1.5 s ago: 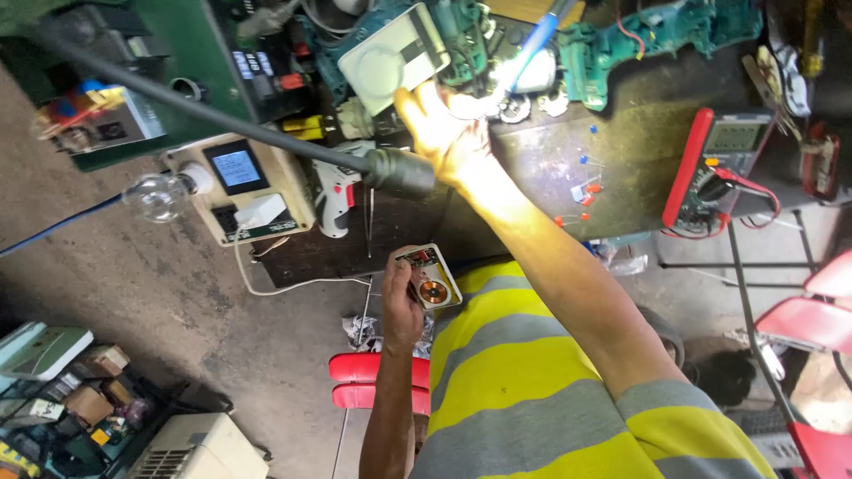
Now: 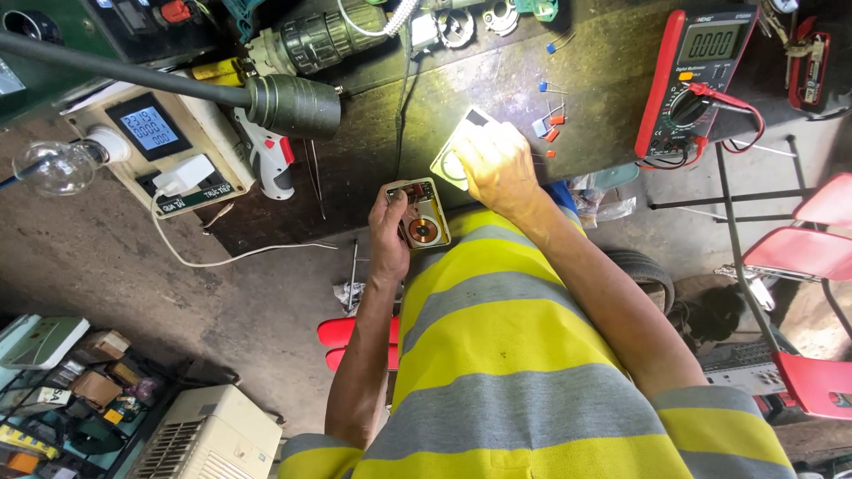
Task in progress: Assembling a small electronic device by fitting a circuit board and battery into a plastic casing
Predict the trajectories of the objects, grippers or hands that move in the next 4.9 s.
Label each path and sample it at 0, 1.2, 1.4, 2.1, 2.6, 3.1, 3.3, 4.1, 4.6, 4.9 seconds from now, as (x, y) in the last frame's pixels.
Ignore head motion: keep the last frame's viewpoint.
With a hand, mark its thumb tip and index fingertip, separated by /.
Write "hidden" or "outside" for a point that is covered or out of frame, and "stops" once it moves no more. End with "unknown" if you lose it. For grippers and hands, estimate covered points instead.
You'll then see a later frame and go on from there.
open power bank body with circuit board and copper coil: (419, 214) (413, 212) (412, 211) (410, 211) (409, 213) (412, 213) (412, 212) (420, 207) (426, 197) (436, 189)
white plastic casing cover with ring marking: (466, 148) (465, 149) (465, 149) (465, 149) (465, 149) (465, 149) (465, 149) (465, 149) (478, 146) (498, 149)
left hand: (401, 194)/(411, 185) (390, 193)/(400, 176) (389, 191)/(405, 185) (388, 192)/(403, 184) (389, 190)/(406, 184) (391, 194)/(405, 183) (392, 194)/(403, 184) (395, 186)/(410, 174) (388, 182)/(408, 150) (383, 175)/(417, 140)
right hand: (458, 145)/(459, 148) (485, 94)/(485, 102) (468, 87)/(481, 82) (439, 161)/(445, 165) (442, 162)/(446, 162) (456, 108)/(461, 118) (463, 96)/(457, 96) (549, 135)/(547, 126) (481, 155)/(507, 178) (513, 159)/(521, 172)

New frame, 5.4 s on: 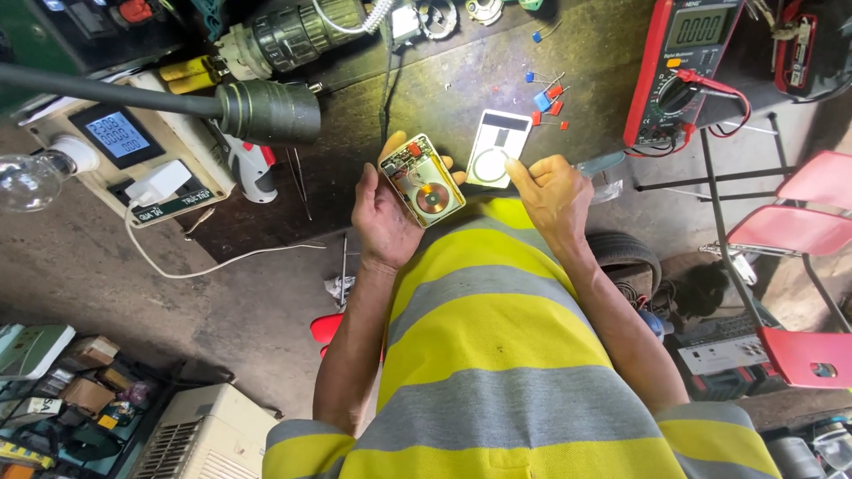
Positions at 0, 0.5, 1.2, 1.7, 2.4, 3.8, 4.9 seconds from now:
open power bank body with circuit board and copper coil: (422, 181) (424, 181) (452, 184) (470, 190) (470, 196) (476, 177) (474, 177)
white plastic casing cover with ring marking: (498, 149) (511, 165) (500, 170) (512, 161) (508, 161) (489, 177) (479, 183)
left hand: (368, 165)/(398, 131) (368, 166)/(400, 133) (442, 183)/(431, 135) (471, 192)/(452, 144) (477, 204)/(460, 155) (441, 172)/(474, 135) (478, 193)/(473, 141)
right hand: (513, 163)/(531, 180) (513, 183)/(531, 171) (498, 200)/(519, 200) (466, 188)/(521, 119) (474, 190)/(522, 121) (446, 202)/(506, 144) (461, 195)/(500, 150)

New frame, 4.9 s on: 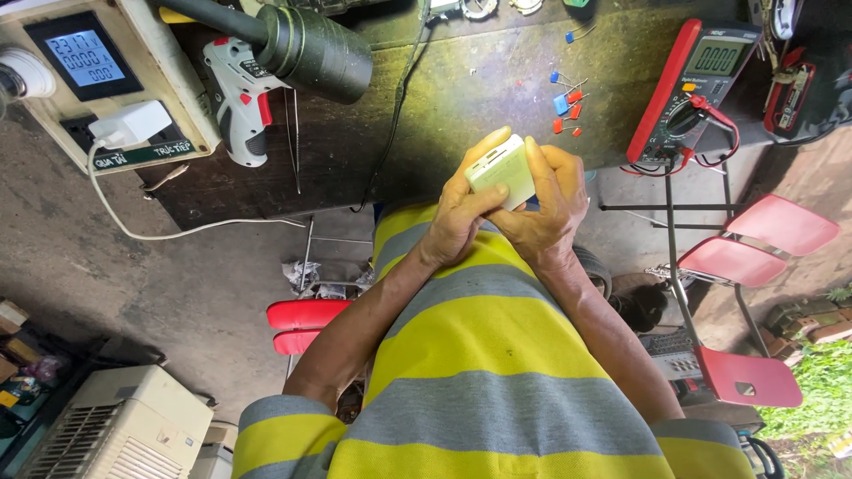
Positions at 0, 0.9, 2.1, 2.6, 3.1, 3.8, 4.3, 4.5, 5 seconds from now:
open power bank body with circuit board and copper coil: (498, 170) (485, 170) (480, 193) (491, 206) (487, 205) (477, 210) (473, 209) (479, 208) (481, 206)
white plastic casing cover with ring marking: (503, 177) (482, 175) (480, 199) (491, 217) (487, 216) (477, 212) (468, 211) (478, 213) (482, 212)
left hand: (502, 187)/(502, 133) (480, 160)/(480, 127) (467, 180)/(475, 161) (502, 207)/(495, 185) (500, 204)/(492, 185) (475, 183)/(471, 159) (459, 182)/(459, 161) (470, 191)/(457, 168) (476, 192)/(462, 174)
right hand: (480, 187)/(529, 146) (504, 184)/(519, 180) (496, 192)/(507, 161) (503, 206)/(504, 179) (498, 202)/(503, 180) (518, 180)/(499, 173) (497, 200)/(489, 186) (494, 202)/(499, 187) (494, 197)/(500, 188)

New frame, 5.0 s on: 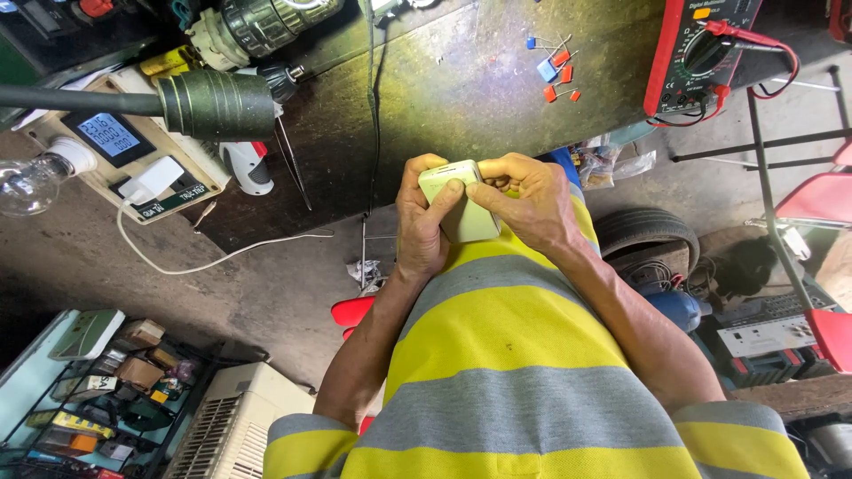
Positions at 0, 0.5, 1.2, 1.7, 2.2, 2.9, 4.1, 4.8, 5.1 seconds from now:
open power bank body with circuit board and copper coil: (459, 200) (473, 164) (475, 149) (473, 156) (462, 157) (440, 181) (417, 187) (423, 201) (428, 202)
white plastic casing cover with ring marking: (461, 205) (476, 163) (482, 157) (506, 153) (497, 162) (528, 149) (490, 127) (453, 119) (453, 119)
left hand: (454, 185)/(439, 168) (417, 142)/(447, 118) (427, 129)/(465, 83) (414, 125)/(466, 94) (440, 126)/(474, 100) (469, 195)/(482, 158) (378, 156)/(444, 136) (376, 154)/(458, 172) (385, 144)/(462, 160)
right hand: (466, 189)/(472, 178) (461, 183)/(501, 139) (455, 179)/(504, 129) (487, 194)/(511, 125) (499, 183)/(485, 133) (554, 146)/(516, 125) (496, 119)/(496, 119) (460, 146)/(452, 136) (465, 170)/(455, 161)

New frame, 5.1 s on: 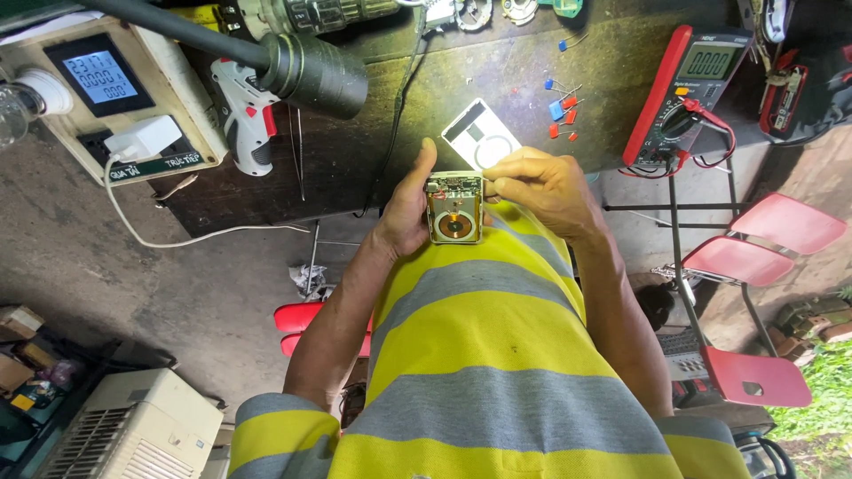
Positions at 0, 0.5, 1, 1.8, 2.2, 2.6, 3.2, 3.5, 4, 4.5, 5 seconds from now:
open power bank body with circuit board and copper coil: (455, 208) (462, 204) (482, 194) (479, 194) (476, 194) (475, 195) (476, 190) (467, 183) (462, 184) (418, 173) (429, 172)
white plastic casing cover with ring marking: (482, 140) (482, 140) (482, 140) (482, 140) (482, 140) (482, 140) (482, 140) (482, 140) (482, 140) (482, 143) (502, 142)
left hand: (428, 146)/(491, 174) (432, 142)/(492, 177) (454, 141)/(498, 160) (485, 161)/(492, 155) (483, 166)/(490, 160) (488, 171)/(494, 164) (486, 169)/(491, 159) (457, 150)/(473, 151) (444, 146)/(466, 144) (368, 140)/(410, 134) (381, 140)/(423, 136)
right hand: (493, 184)/(485, 174) (496, 198)/(494, 177) (526, 161)/(534, 148) (494, 179)/(499, 152) (486, 182)/(488, 160) (495, 181)/(504, 148) (514, 157)/(527, 133) (501, 155)/(525, 136) (478, 156)/(509, 123) (467, 156)/(501, 120) (497, 164)/(505, 145)

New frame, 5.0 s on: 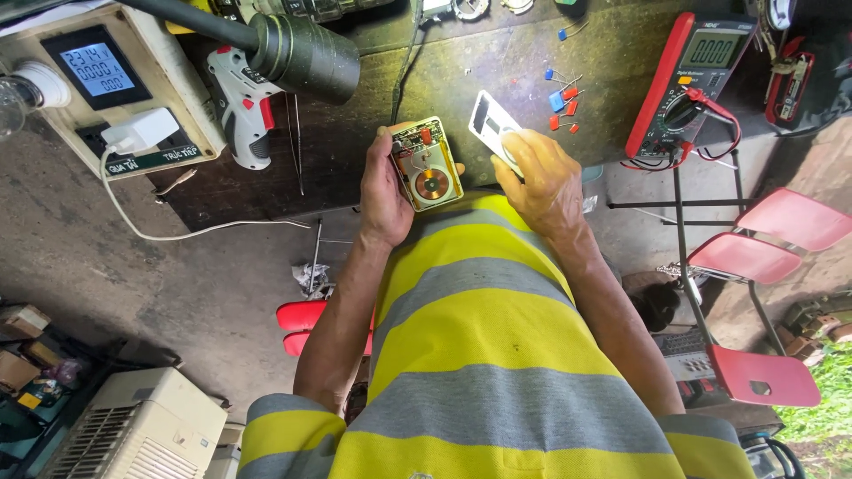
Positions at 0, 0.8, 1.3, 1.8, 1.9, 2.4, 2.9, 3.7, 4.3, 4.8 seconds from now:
open power bank body with circuit board and copper coil: (426, 165) (461, 163) (464, 164) (457, 162) (457, 161) (462, 156) (474, 148) (477, 130) (487, 138) (490, 142)
white plastic casing cover with ring marking: (501, 134) (585, 162) (559, 166) (543, 169) (535, 169) (491, 142) (503, 136) (503, 135) (490, 141) (488, 147)
left hand: (378, 133)/(420, 129) (431, 132)/(456, 130) (468, 156)/(463, 128) (470, 158)/(452, 130) (470, 154)/(452, 129) (478, 146)/(456, 126) (458, 116)/(470, 100) (473, 123)/(482, 90) (494, 137)/(482, 100) (491, 143)/(483, 100)
right hand: (495, 157)/(503, 137) (596, 178)/(561, 149) (618, 156)/(510, 144) (580, 162)/(520, 135) (565, 172)/(511, 143) (494, 176)/(505, 137) (489, 173)/(524, 119) (473, 165)/(527, 114) (473, 165)/(521, 120) (472, 163)/(520, 127)

